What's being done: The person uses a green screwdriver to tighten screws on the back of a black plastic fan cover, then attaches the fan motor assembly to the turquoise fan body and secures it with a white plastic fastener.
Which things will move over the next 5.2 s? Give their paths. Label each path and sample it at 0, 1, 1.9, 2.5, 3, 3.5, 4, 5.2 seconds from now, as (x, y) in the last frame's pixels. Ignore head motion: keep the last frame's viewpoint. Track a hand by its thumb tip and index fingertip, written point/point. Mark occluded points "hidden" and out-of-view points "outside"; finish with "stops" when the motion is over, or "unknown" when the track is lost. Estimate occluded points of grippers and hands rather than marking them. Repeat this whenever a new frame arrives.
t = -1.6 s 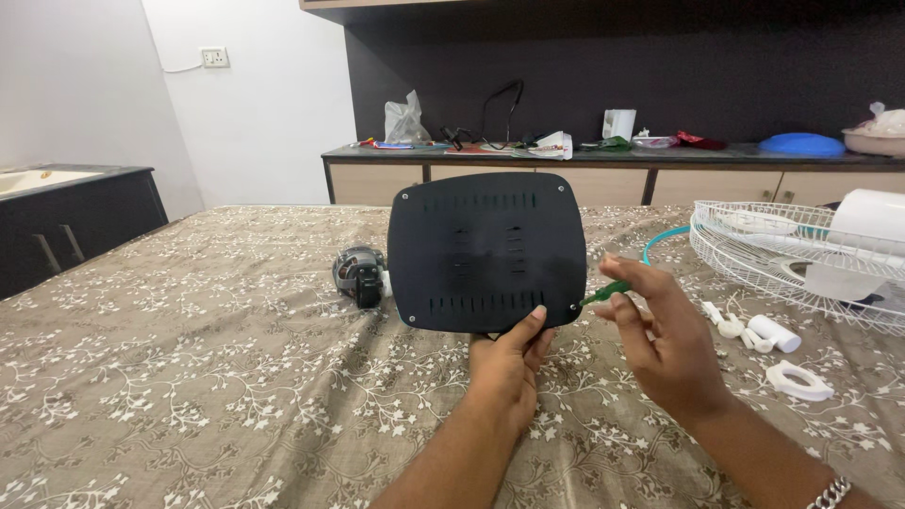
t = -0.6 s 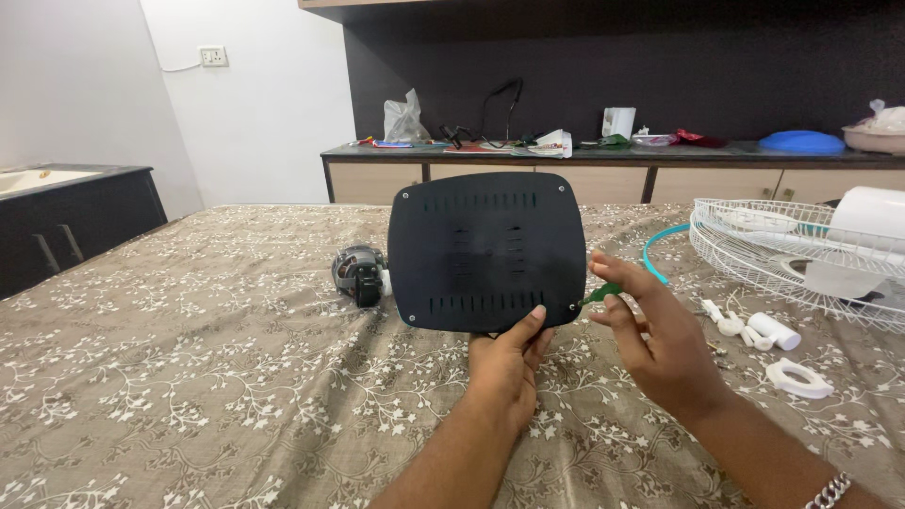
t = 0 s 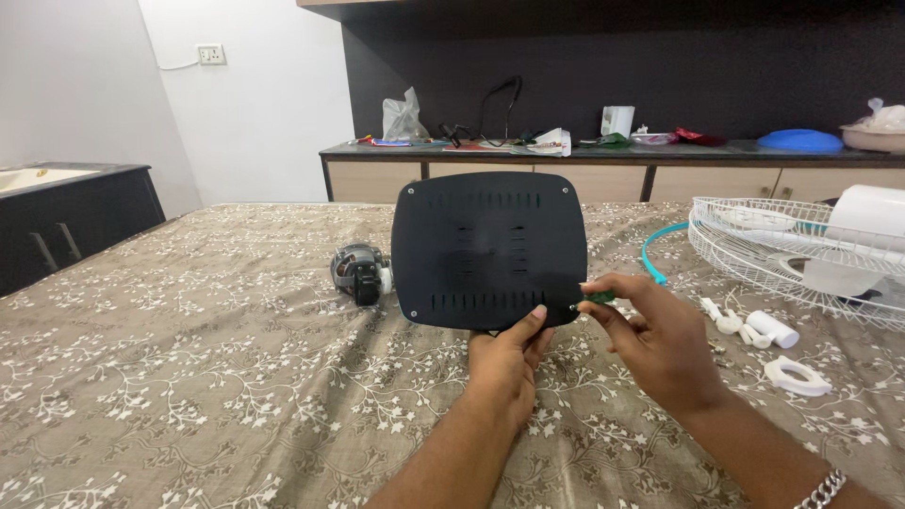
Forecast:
green screwdriver: (602, 297) (617, 292) (616, 292) (617, 294) (627, 292) (634, 321) (614, 330) (614, 330)
turquoise fan base with black bottom cover: (489, 252) (485, 249) (486, 252) (487, 250) (489, 252) (484, 259) (508, 274) (408, 342)
left hand: (540, 309)/(518, 300) (538, 307)/(514, 296) (541, 310)/(517, 301) (539, 310)/(510, 298) (540, 312)/(517, 300) (529, 310)/(521, 303) (511, 310)/(529, 350) (290, 252)/(322, 279)
right hand: (589, 313)/(592, 286) (617, 304)/(616, 281) (607, 301)/(612, 268) (610, 306)/(611, 281) (604, 302)/(626, 284) (619, 331)/(623, 297) (580, 322)/(608, 303) (483, 377)/(499, 335)

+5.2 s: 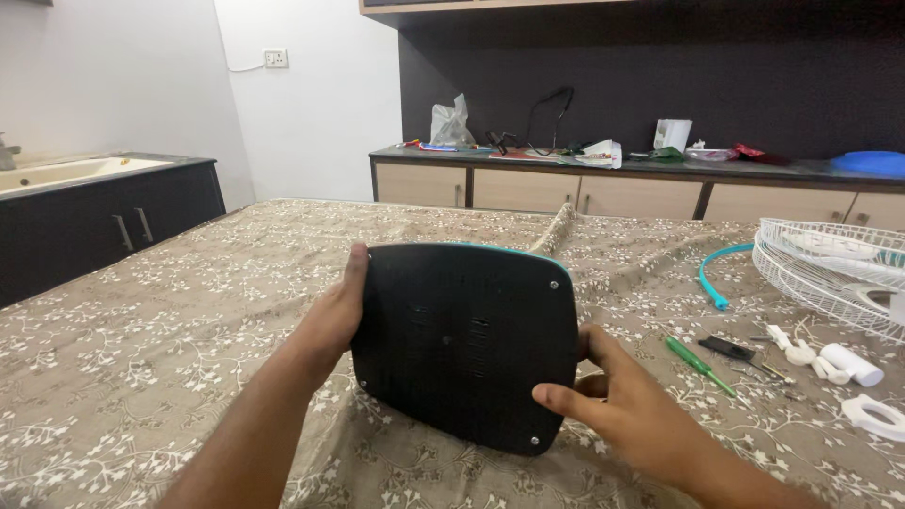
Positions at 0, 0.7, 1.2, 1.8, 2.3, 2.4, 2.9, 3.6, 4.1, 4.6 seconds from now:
turquoise fan base with black bottom cover: (464, 344) (321, 334) (313, 305) (331, 299) (309, 310) (303, 314) (309, 312) (333, 300) (341, 268) (357, 295)
fan motor assembly with white bracket: (411, 268) (411, 268) (411, 268) (434, 256) (402, 258) (396, 261) (440, 252) (554, 277) (559, 290) (572, 289)
left hand: (360, 249)/(381, 277) (261, 202)/(286, 246) (257, 206)/(270, 225) (303, 190)/(319, 215) (277, 189)/(295, 229) (275, 193)/(292, 234) (284, 190)/(299, 225) (358, 200)/(352, 216) (496, 242)/(476, 241) (461, 309)/(453, 325)
right hand: (541, 385)/(554, 344) (496, 367)/(491, 364) (484, 251)/(486, 240) (462, 260)/(463, 240) (426, 241)/(435, 235) (421, 237)/(431, 240) (479, 248)/(476, 261) (602, 297)/(585, 314) (600, 293)/(599, 320) (574, 330)/(618, 323)

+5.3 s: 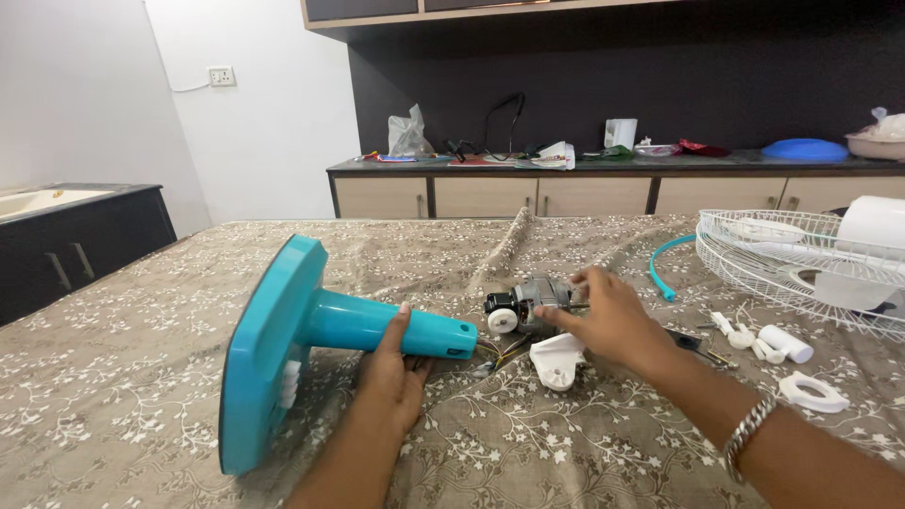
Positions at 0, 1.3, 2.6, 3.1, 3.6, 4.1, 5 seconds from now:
fan motor assembly with white bracket: (536, 305) (533, 311) (543, 298) (548, 297) (545, 311) stops
left hand: (403, 313)/(403, 317) (404, 314)/(403, 315) (401, 313)/(392, 313) (399, 307)/(395, 308) (402, 304)/(397, 306) (386, 315)/(393, 321) (467, 347)/(450, 366)
right hand: (540, 314)/(578, 285) (507, 332)/(499, 297) (523, 307)/(554, 269) (532, 301)/(571, 279) (525, 315)/(570, 297) (526, 321)/(569, 273) (569, 324)/(605, 369)

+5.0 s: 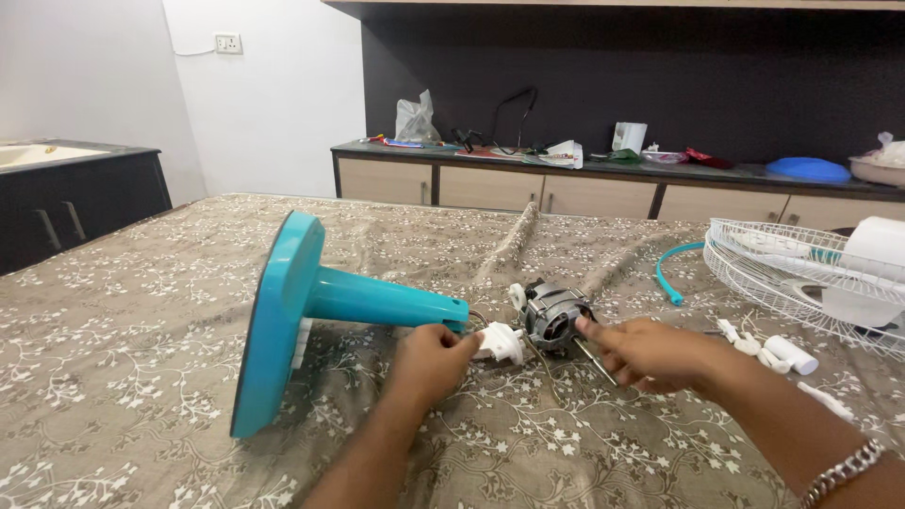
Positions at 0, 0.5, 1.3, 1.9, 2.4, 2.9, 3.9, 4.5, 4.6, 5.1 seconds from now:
turquoise fan base with black bottom cover: (301, 305) (301, 305) (301, 305) (301, 305) (301, 305) (301, 305) (301, 305) (300, 295) (283, 287) (324, 296)
fan motor assembly with white bracket: (554, 317) (548, 315) (515, 259) (514, 330) (537, 329) (557, 301) (575, 341) (571, 297) (569, 280) (555, 292)
left hand: (476, 340)/(456, 358) (538, 371)/(502, 310) (560, 277)/(482, 243) (523, 295)/(504, 311) (535, 302)/(529, 328) (578, 336)/(525, 275) (456, 272)/(433, 276) (369, 269)/(368, 283) (353, 258)/(361, 279) (475, 327)/(478, 351)
right hand: (579, 324)/(611, 372) (589, 323)/(594, 345) (539, 230)/(548, 229) (520, 232)/(491, 286) (600, 327)/(599, 328) (624, 259)/(574, 327) (597, 302)/(570, 365) (597, 271)/(556, 306) (595, 264)/(561, 291) (570, 304)/(566, 266)

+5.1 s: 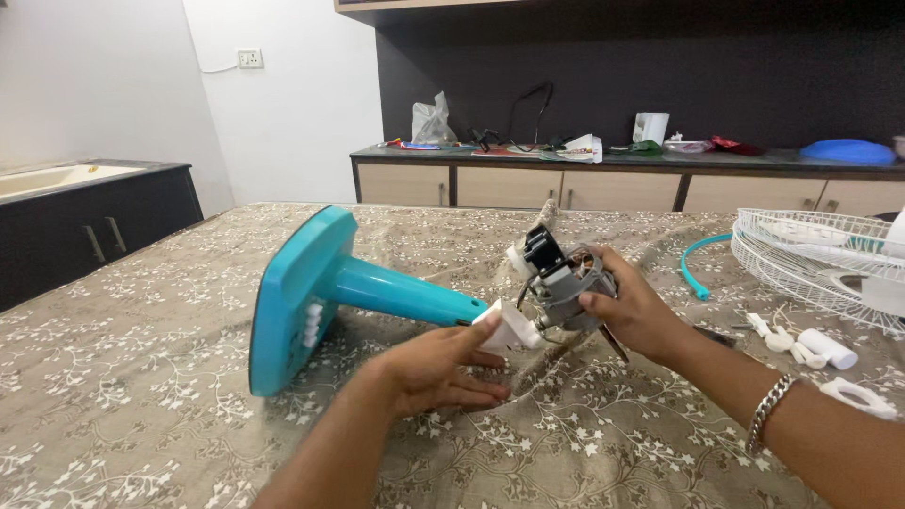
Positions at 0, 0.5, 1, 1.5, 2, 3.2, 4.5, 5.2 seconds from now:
turquoise fan base with black bottom cover: (325, 288) (325, 288) (325, 288) (325, 288) (325, 288) (325, 288) (347, 289) (327, 298)
fan motor assembly with white bracket: (567, 284) (583, 294) (590, 298) (566, 266) (575, 306) (583, 304) (577, 333) (580, 324)
left hand: (487, 320)/(491, 344) (498, 334)/(495, 325) (505, 336)/(498, 325) (484, 299)/(474, 287) (505, 323)/(483, 320) (492, 324)/(483, 309) (434, 282)/(399, 308) (391, 305)/(364, 312)
right hand: (583, 296)/(578, 257) (597, 338)/(593, 253) (605, 342)/(601, 254) (579, 308)/(580, 223) (592, 342)/(589, 268) (590, 337)/(596, 275) (560, 334)/(585, 293) (589, 322)/(584, 289)

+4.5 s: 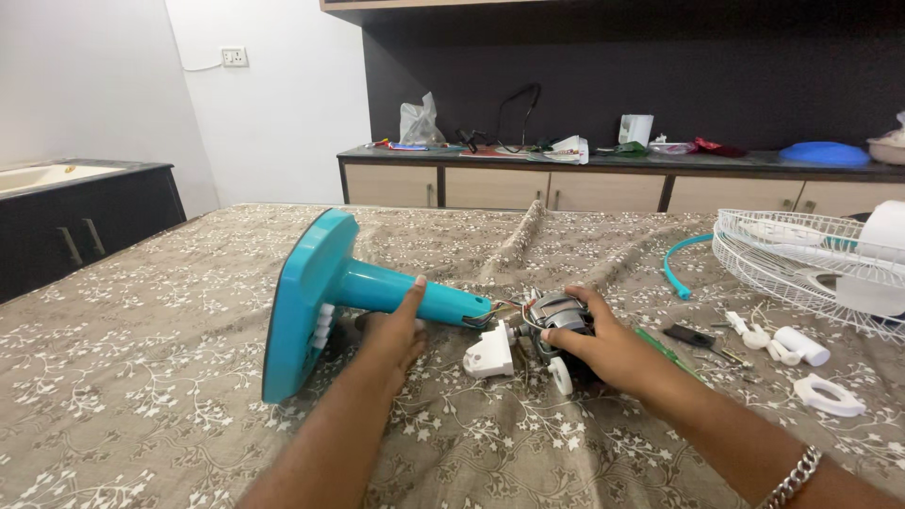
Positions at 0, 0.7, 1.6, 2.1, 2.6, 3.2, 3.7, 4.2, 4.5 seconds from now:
turquoise fan base with black bottom cover: (332, 293) (312, 302) stops
fan motor assembly with white bracket: (563, 334) (566, 324) (563, 330) (565, 327) (569, 330) (550, 321) (541, 317) (550, 307) (567, 317)
left hand: (422, 285)/(386, 311) (378, 308)/(352, 316) (545, 386)/(534, 353) (512, 344)/(492, 324) (515, 349)/(495, 332) (506, 336)/(500, 339) (560, 398)/(553, 391) (568, 350)/(563, 348) (565, 338)/(565, 326)
right hand: (546, 335)/(570, 294) (574, 322)/(569, 289) (573, 412)/(602, 391) (596, 355)/(639, 343) (583, 368)/(619, 320) (565, 315)/(587, 315) (560, 304)/(558, 310) (561, 304)/(558, 305) (586, 310)/(590, 297)

